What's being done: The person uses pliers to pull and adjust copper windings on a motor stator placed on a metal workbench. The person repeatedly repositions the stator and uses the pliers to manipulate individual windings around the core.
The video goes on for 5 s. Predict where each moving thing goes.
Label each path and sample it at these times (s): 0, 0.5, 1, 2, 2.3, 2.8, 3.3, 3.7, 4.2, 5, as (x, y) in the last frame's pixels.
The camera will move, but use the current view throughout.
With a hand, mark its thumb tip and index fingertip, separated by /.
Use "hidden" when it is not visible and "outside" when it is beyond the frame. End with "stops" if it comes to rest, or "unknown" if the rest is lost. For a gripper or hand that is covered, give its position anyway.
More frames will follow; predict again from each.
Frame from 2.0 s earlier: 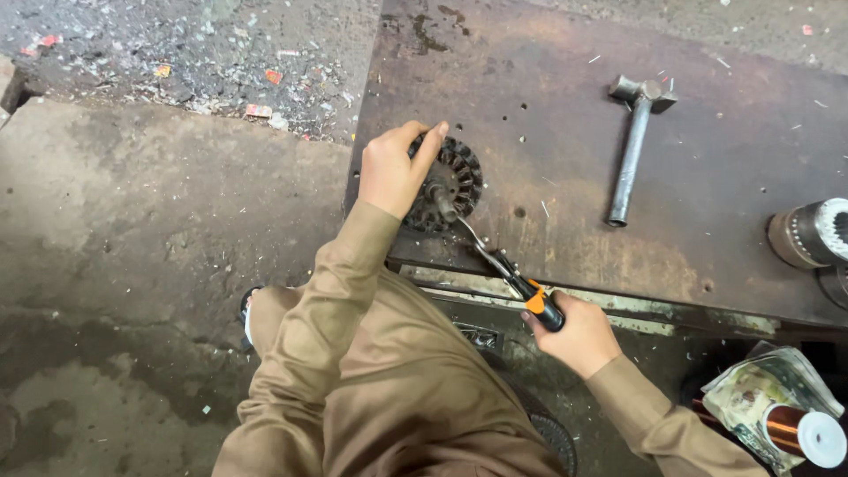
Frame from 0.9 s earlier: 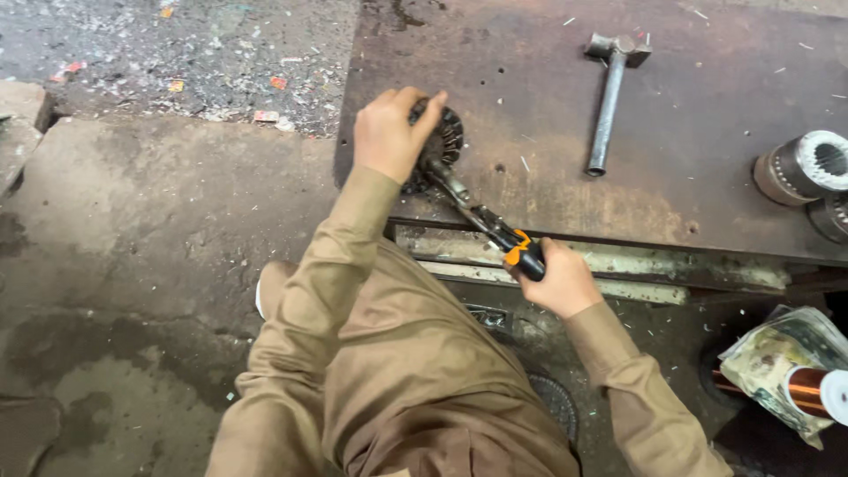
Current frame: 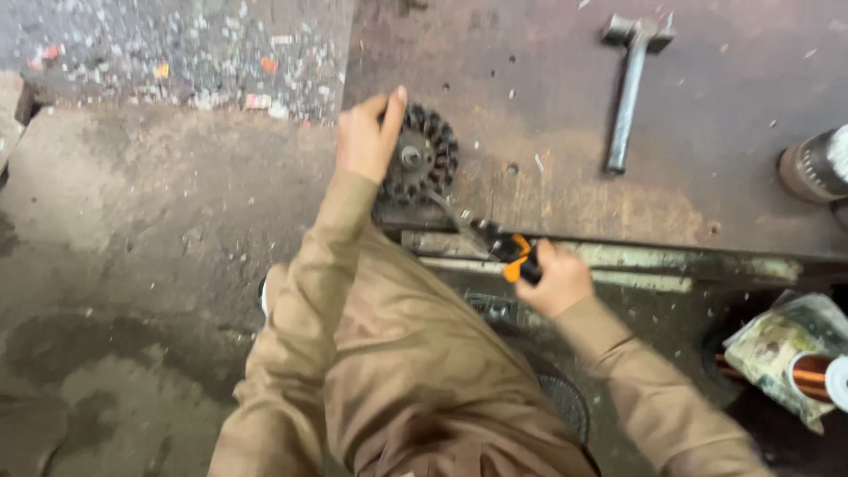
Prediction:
black and orange cutting pliers: (488, 236) (501, 259) (503, 237) (506, 243) (498, 232) (489, 244) (513, 254) (503, 237) (490, 243) (481, 266)
left hand: (405, 91)/(394, 115) (408, 99)/(397, 117) (414, 99)/(399, 123) (402, 99)/(391, 120) (404, 99)/(394, 122) (397, 98)/(388, 119) (397, 107)/(391, 126) (402, 107)/(391, 131) (403, 103)/(395, 124) (388, 97)/(378, 119)
right hand: (515, 276)/(536, 252) (513, 309)/(548, 311) (529, 287)/(559, 287) (527, 296)/(556, 289) (526, 279)/(547, 269) (510, 295)/(537, 283) (534, 307)/(562, 294) (530, 285)/(562, 266) (514, 284)/(533, 270) (496, 315)/(500, 330)

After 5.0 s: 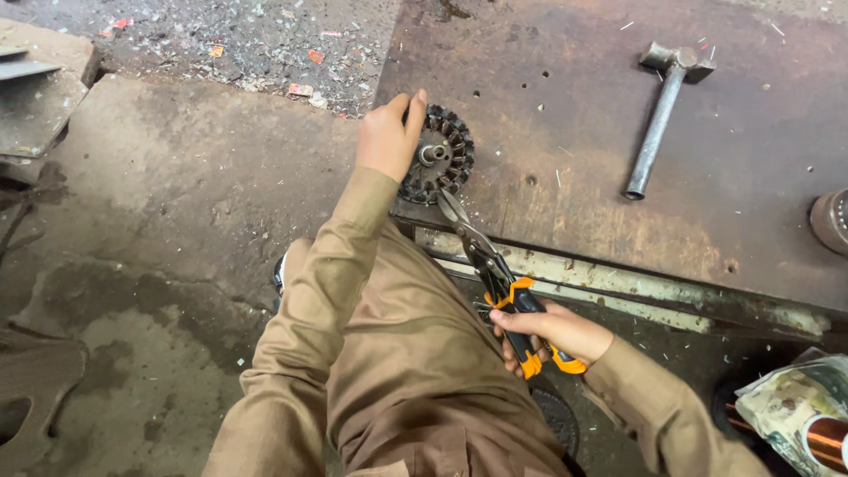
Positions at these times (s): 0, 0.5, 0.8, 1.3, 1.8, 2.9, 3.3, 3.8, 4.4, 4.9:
dark round motor stator with shaft: (432, 155) (432, 154) (444, 141) (442, 142) (442, 142) (442, 142) (442, 142) (442, 142) (440, 141) (431, 143)
black and orange cutting pliers: (493, 269) (487, 263) (475, 259) (478, 261) (463, 261) (494, 262) (488, 254) (476, 260) (479, 257) (501, 238)
left hand: (423, 96)/(410, 117) (419, 94)/(408, 115) (417, 85)/(403, 77) (478, 265)/(505, 270) (480, 267)/(490, 273) (499, 268)/(526, 296) (504, 259)/(516, 277) (476, 264)/(475, 265) (436, 88)/(428, 90) (404, 92)/(401, 93)
right hand: (501, 318)/(505, 334) (489, 298)/(495, 322) (471, 308)/(474, 315) (486, 283)/(471, 327) (487, 277)/(458, 326) (545, 265)/(501, 339) (526, 274)/(494, 329) (502, 284)/(476, 327) (503, 281)/(483, 319) (510, 288)/(539, 278)

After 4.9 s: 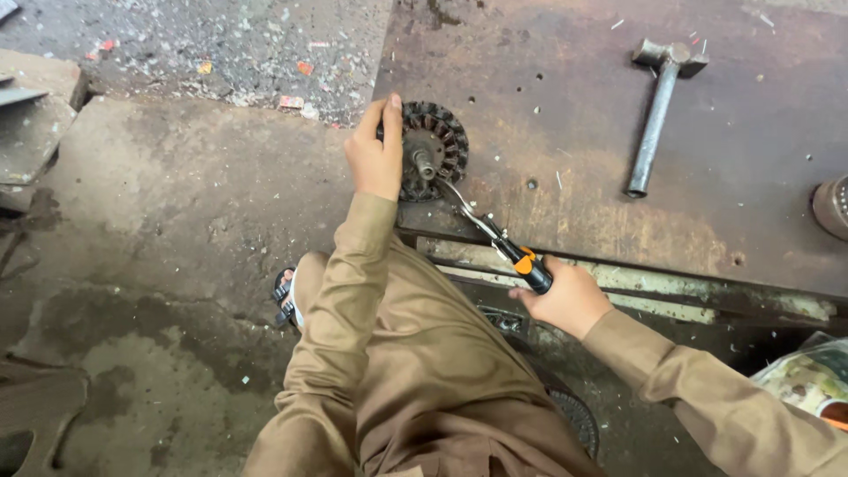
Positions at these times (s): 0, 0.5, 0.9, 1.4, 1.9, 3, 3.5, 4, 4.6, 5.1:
dark round motor stator with shaft: (424, 151) (427, 162) (423, 159) (427, 163) (426, 156) (423, 155) (423, 151) (423, 79) (426, 114) (418, 123)
black and orange cutting pliers: (500, 242) (489, 250) (525, 263) (508, 250) (506, 247) (483, 278) (499, 259) (498, 209) (467, 224) (443, 234)
left hand: (394, 102)/(391, 103) (395, 108)/(390, 107) (388, 114)/(386, 111) (400, 122)/(397, 114) (394, 121)/(395, 111) (391, 116)/(388, 112) (387, 115)/(386, 114) (398, 73)/(398, 81) (451, 93)/(433, 122) (434, 100)/(416, 127)
right hand: (512, 292)/(540, 279) (515, 287)/(532, 273) (539, 312)/(567, 303) (530, 300)/(569, 283) (527, 289)/(549, 266) (477, 321)/(490, 332) (493, 305)/(506, 306) (503, 291)/(520, 284) (469, 304)/(490, 310) (435, 309)/(456, 313)

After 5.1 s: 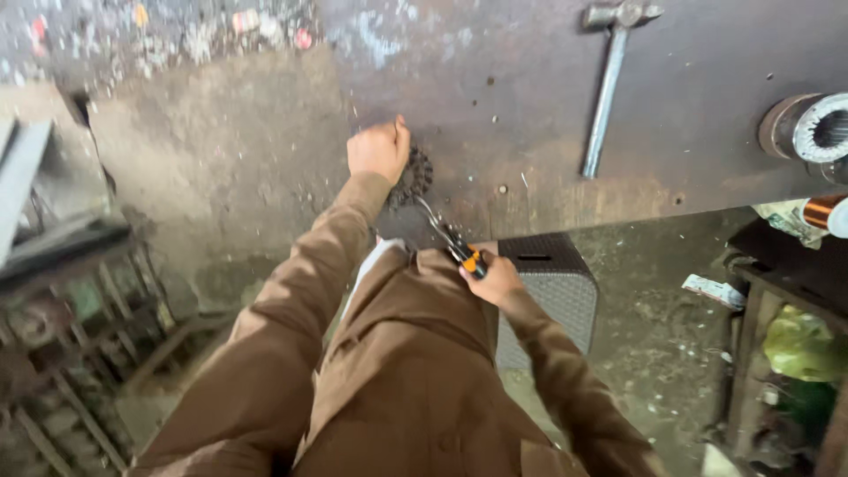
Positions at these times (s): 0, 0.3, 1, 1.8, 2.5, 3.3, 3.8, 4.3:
dark round motor stator with shaft: (405, 176) (405, 179) (396, 185) (377, 192) stops
black and orange cutting pliers: (453, 241) (432, 250) (426, 260) (361, 315) (344, 298) (285, 346) stops
left hand: (403, 124)/(395, 144) (412, 120)/(404, 139) (409, 120)/(399, 139) (440, 135)/(444, 107) (295, 229)/(291, 232) (235, 264)/(259, 263) (237, 257)/(263, 261) (234, 221)/(264, 212)
right hand: (461, 271)/(474, 261) (456, 268)/(468, 261) (456, 271)/(468, 260) (414, 312)/(445, 307) (434, 208)/(488, 225) (441, 268)/(449, 275) unknown

